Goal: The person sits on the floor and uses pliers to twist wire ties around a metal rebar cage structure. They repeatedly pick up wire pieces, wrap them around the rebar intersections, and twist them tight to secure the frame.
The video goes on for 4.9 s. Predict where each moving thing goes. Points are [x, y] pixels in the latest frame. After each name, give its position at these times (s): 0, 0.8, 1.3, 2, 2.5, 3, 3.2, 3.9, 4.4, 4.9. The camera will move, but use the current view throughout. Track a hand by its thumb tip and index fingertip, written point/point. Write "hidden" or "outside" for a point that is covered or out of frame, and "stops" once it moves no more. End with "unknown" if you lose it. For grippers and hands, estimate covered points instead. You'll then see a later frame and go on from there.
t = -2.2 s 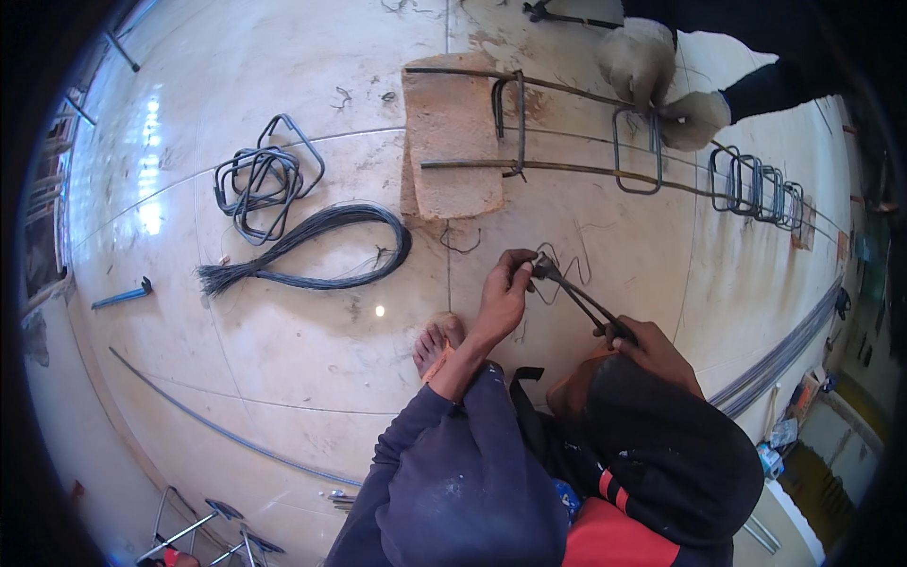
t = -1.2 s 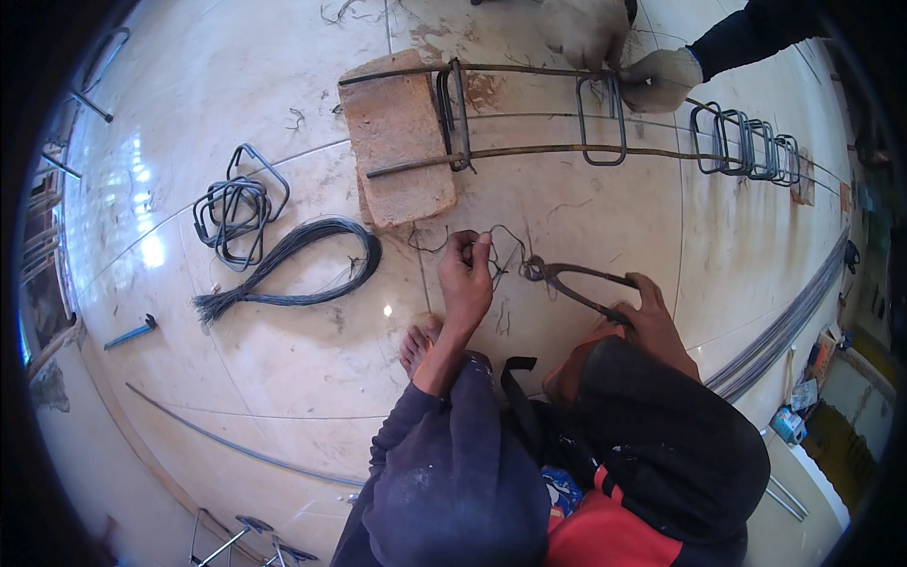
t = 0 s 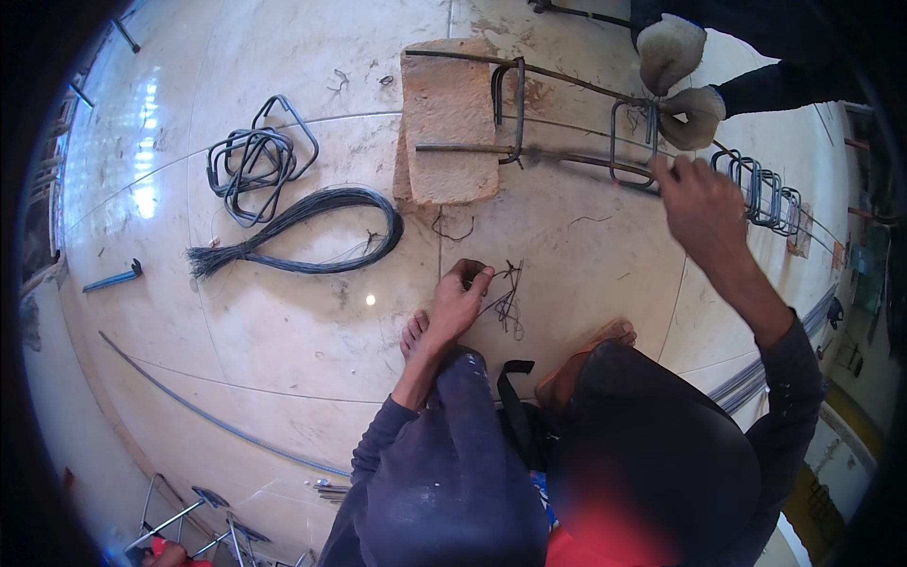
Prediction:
dark steel pincer pliers: [584, 160] [600, 170] [582, 164] [580, 169] [576, 172] [568, 142] [592, 161] [633, 285] stops
thin bent length of tie wire: [507, 296] [512, 302] [512, 300] [513, 301] [513, 302] [510, 299] [503, 296] [568, 277] [631, 238] [612, 242]
left hand: [489, 271]/[483, 276] [494, 272]/[490, 273] [492, 272]/[490, 274] [489, 271]/[488, 273] [489, 270]/[487, 272] [490, 278]/[485, 273] [484, 282]/[481, 279] [524, 249]/[523, 242] [608, 193]/[607, 191] [572, 162]/[571, 164]
right hand: [677, 189]/[664, 166] [691, 178]/[653, 142] [686, 168]/[634, 131] [685, 146]/[624, 120] [681, 138]/[622, 107] [682, 120]/[618, 89] [697, 154]/[654, 121] [630, 312]/[644, 276] [668, 254]/[660, 245] [672, 263]/[657, 252]

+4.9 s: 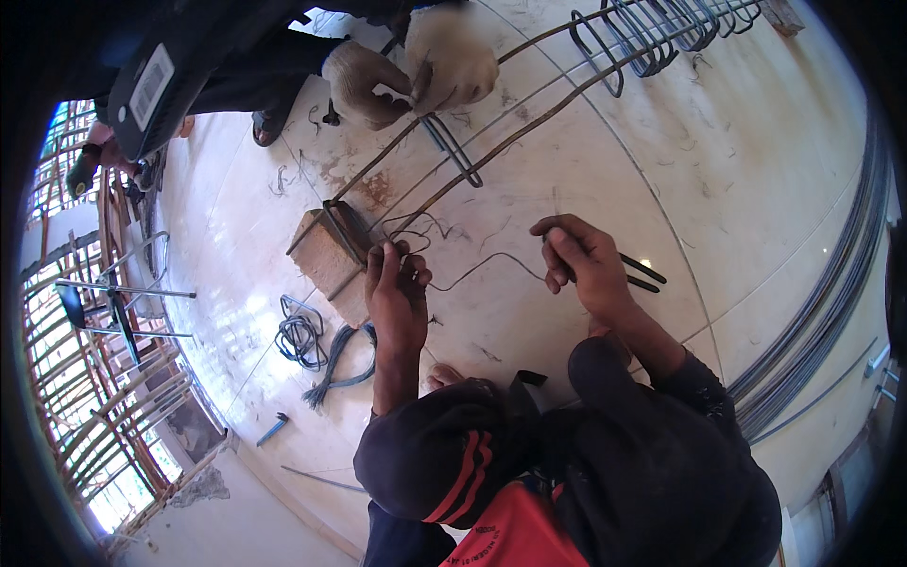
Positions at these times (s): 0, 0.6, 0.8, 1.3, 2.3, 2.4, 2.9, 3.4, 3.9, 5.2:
thin bent length of tie wire: [461, 274] [496, 249] [510, 281] [526, 309] [482, 281] [485, 274] [496, 248] [503, 251] [512, 307] [515, 272]
left hand: [385, 248]/[392, 245] [496, 315]/[479, 263] [518, 320]/[502, 267] [494, 278]/[498, 278] [405, 265]/[405, 252] [414, 265]/[415, 252] [478, 294]/[489, 297] [469, 299]/[491, 298] [493, 321]/[489, 312] [511, 318]/[512, 306]
right hand: [553, 231]/[532, 232] [534, 248]/[515, 243] [544, 233]/[521, 226] [590, 212]/[569, 206] [561, 288]/[583, 263] [570, 273]/[589, 252] [592, 142]/[571, 137] [605, 137]/[581, 134] [531, 302]/[523, 285] [563, 249]/[562, 236]

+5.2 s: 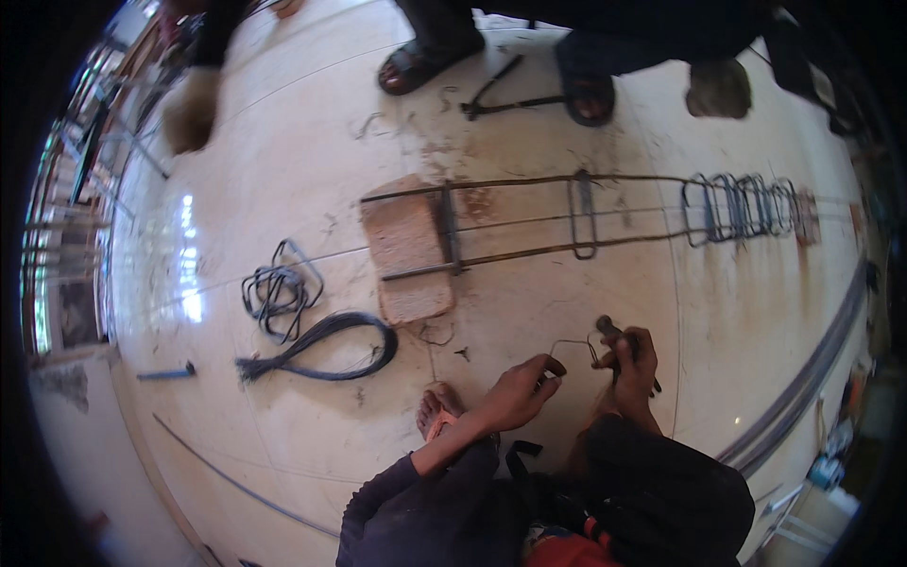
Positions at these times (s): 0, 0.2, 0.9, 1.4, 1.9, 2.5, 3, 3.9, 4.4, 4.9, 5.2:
thin bent length of tie wire: [572, 343] [583, 337] [631, 334] [631, 341] [603, 386] [596, 385] [570, 343] [559, 328] [612, 329] [627, 316] [624, 318]
left hand: [561, 381]/[557, 371] [575, 385]/[568, 381] [586, 377]/[577, 378] [633, 349]/[626, 336] [594, 401]/[595, 381] [556, 361]/[554, 350] [561, 348]/[560, 327] [549, 331]/[540, 329] [600, 307]/[596, 313] [566, 286]/[562, 293] [582, 284]/[578, 291]
right hand: [619, 341]/[619, 330] [647, 329]/[639, 327] [699, 301]/[685, 303] [625, 371]/[629, 346] [612, 376]/[615, 362] [593, 361]/[585, 342] [585, 354]/[578, 339] [575, 329]/[562, 311] [623, 329]/[617, 318] [588, 317]/[585, 311] [600, 313]/[595, 305]

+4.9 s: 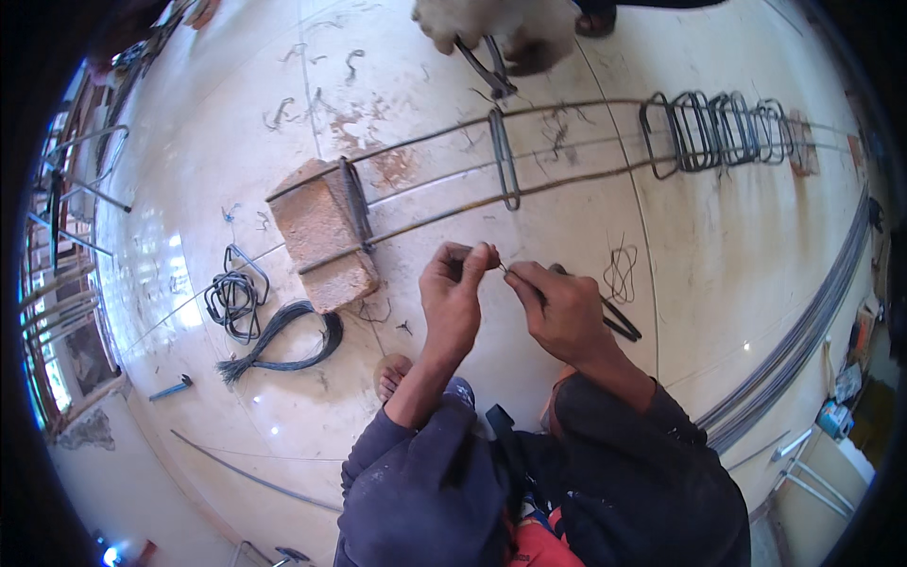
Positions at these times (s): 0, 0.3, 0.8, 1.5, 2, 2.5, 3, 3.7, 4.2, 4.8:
thin bent length of tie wire: [567, 274] [568, 273] [503, 257] [590, 235] [545, 242] [541, 275] [516, 243] [528, 232] [534, 230] [537, 197]
left hand: [485, 247]/[485, 254] [510, 240]/[509, 247] [486, 228]/[492, 240] [523, 208]/[507, 195] [524, 207]/[502, 199] [522, 207]/[495, 198] [530, 204]/[508, 195] stops
right hand: [515, 281]/[513, 272] [535, 272]/[531, 262] [513, 271]/[508, 263] [607, 249]/[602, 251] [558, 259]/[557, 262] [524, 225]/[509, 236] [522, 239]/[513, 232] [529, 233]/[523, 226] [539, 234]/[538, 231] [549, 192]/[552, 186]

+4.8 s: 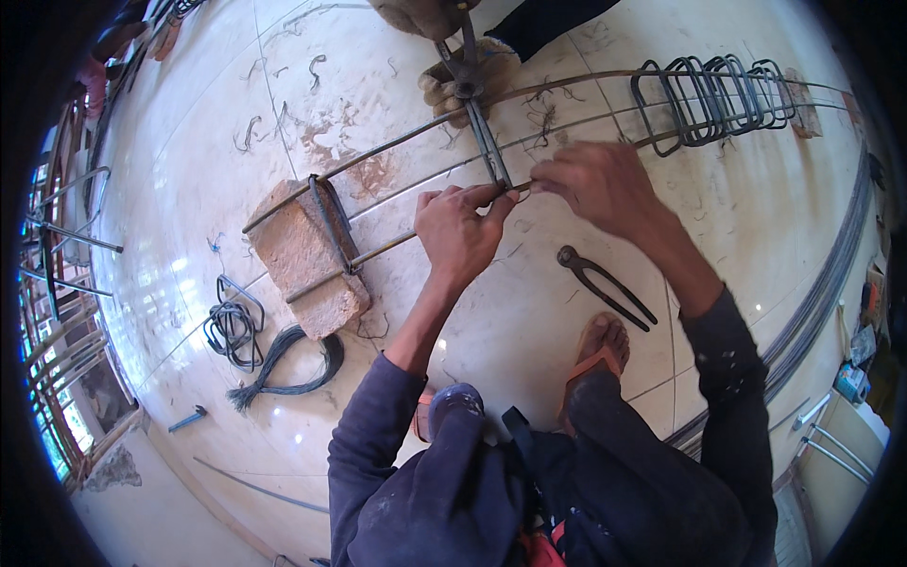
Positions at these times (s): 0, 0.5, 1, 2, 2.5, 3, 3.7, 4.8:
thin bent length of tie wire: [530, 191] [570, 117] [563, 146] [528, 204] [531, 216] [524, 285] [486, 261] [581, 232]
left hand: [516, 199]/[499, 191] [520, 202]/[504, 192] [518, 202]/[501, 194] [520, 199]/[504, 192] [519, 217]/[513, 189] [520, 216]/[520, 200] [509, 211]/[507, 202] [494, 257]/[497, 238]
right hand: [542, 185]/[545, 178] [525, 171]/[522, 158] [553, 223]/[543, 191] [538, 225]/[526, 201] [552, 234]/[536, 226] [518, 205]/[520, 189] [536, 205]/[539, 200] [540, 195]/[533, 210]

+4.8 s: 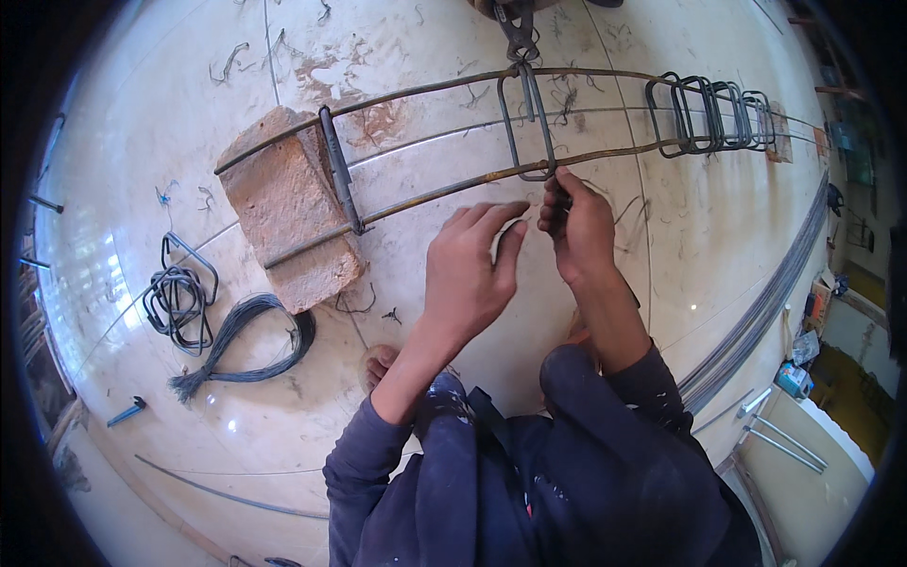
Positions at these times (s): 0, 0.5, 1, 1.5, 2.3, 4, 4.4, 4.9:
dark steel pincer pliers: hidden hidden [592, 265] [600, 250] [603, 237] [586, 263] [594, 246] [596, 238]
thin bent length of tie wire: [595, 213] [550, 196] [535, 266] [526, 269] [545, 246] [632, 257] [633, 243] [571, 224]
left hand: [521, 227]/[522, 208] [531, 188]/[563, 188] [546, 188]/[556, 208] [550, 210]/[545, 190] [562, 236]/[550, 198] [593, 184]/[597, 207] [603, 193]/[589, 211] [588, 206]/[588, 225]
right hand: [558, 171]/[548, 186] [568, 186]/[553, 194] [613, 298]/[620, 268] [612, 294]/[617, 282] [633, 282]/[629, 269] [598, 290]/[581, 305] [592, 300]/[609, 268] [632, 260]/[596, 289]

